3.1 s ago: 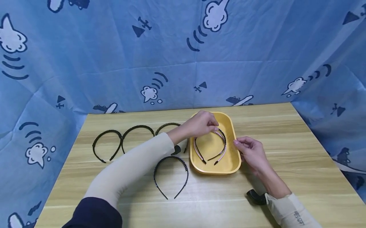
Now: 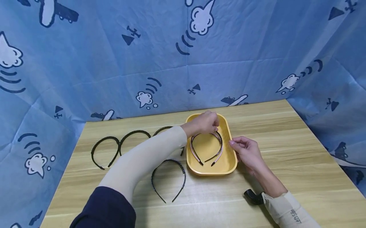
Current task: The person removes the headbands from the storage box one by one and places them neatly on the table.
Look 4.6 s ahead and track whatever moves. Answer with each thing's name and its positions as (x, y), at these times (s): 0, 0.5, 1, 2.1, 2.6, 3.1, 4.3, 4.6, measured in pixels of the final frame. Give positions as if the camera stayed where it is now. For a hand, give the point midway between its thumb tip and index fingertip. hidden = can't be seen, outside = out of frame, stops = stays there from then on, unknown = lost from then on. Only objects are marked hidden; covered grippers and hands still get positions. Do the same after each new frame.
black toothed headband: (207, 144) (207, 144) (206, 144) (206, 146) (206, 145) (205, 144) (200, 144) (198, 145)
left hand: (223, 130) (220, 131) (217, 132) (221, 134) (221, 132) (219, 130) (214, 127) (211, 129)

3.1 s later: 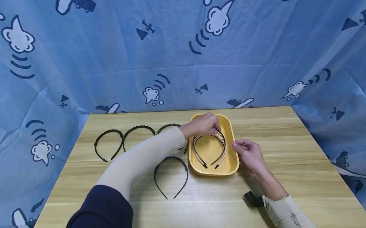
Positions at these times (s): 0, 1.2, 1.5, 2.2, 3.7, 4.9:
black toothed headband: (209, 144) (205, 144) (203, 145) (197, 145) (169, 152) (147, 166)
left hand: (225, 131) (221, 128) (218, 130) (211, 129) (184, 134) (162, 149)

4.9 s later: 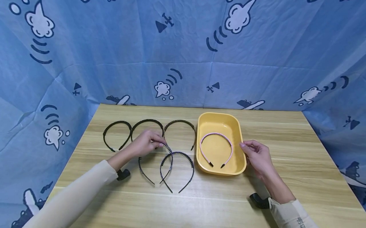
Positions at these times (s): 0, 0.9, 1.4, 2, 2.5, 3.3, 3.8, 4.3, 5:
black toothed headband: (156, 160) (147, 166) (145, 167) stops
left hand: (171, 145) (163, 151) (160, 152) (159, 153) (158, 153) (159, 151) (162, 146) (169, 138) (181, 135)

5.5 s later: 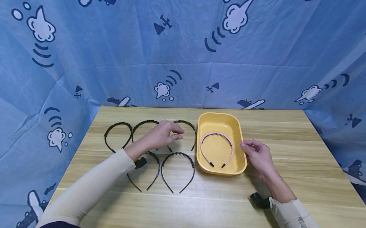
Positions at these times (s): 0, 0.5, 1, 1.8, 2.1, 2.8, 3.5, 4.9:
left hand: (190, 135) (199, 135) (209, 133) (228, 133) (231, 134) (231, 134) (228, 134) (230, 137)

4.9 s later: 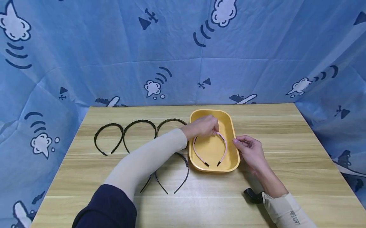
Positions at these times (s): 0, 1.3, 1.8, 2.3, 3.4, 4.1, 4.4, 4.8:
pink headband: (209, 147) (209, 144) (209, 141) (203, 143) (187, 142) (167, 146) (159, 150) (151, 155)
left hand: (223, 133) (224, 127) (226, 124) (220, 125) (204, 124) (184, 128) (176, 132) (168, 137)

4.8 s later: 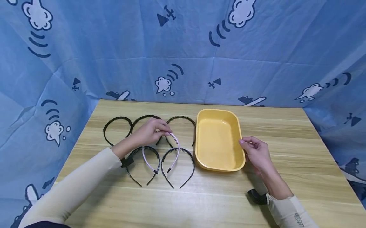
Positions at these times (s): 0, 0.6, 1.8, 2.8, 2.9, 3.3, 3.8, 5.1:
pink headband: (161, 149) (144, 152) (116, 159) (105, 165) (105, 165) (106, 168) stops
left hand: (177, 134) (160, 135) (131, 142) (120, 146) (120, 147) (122, 149) (123, 150) (129, 145)

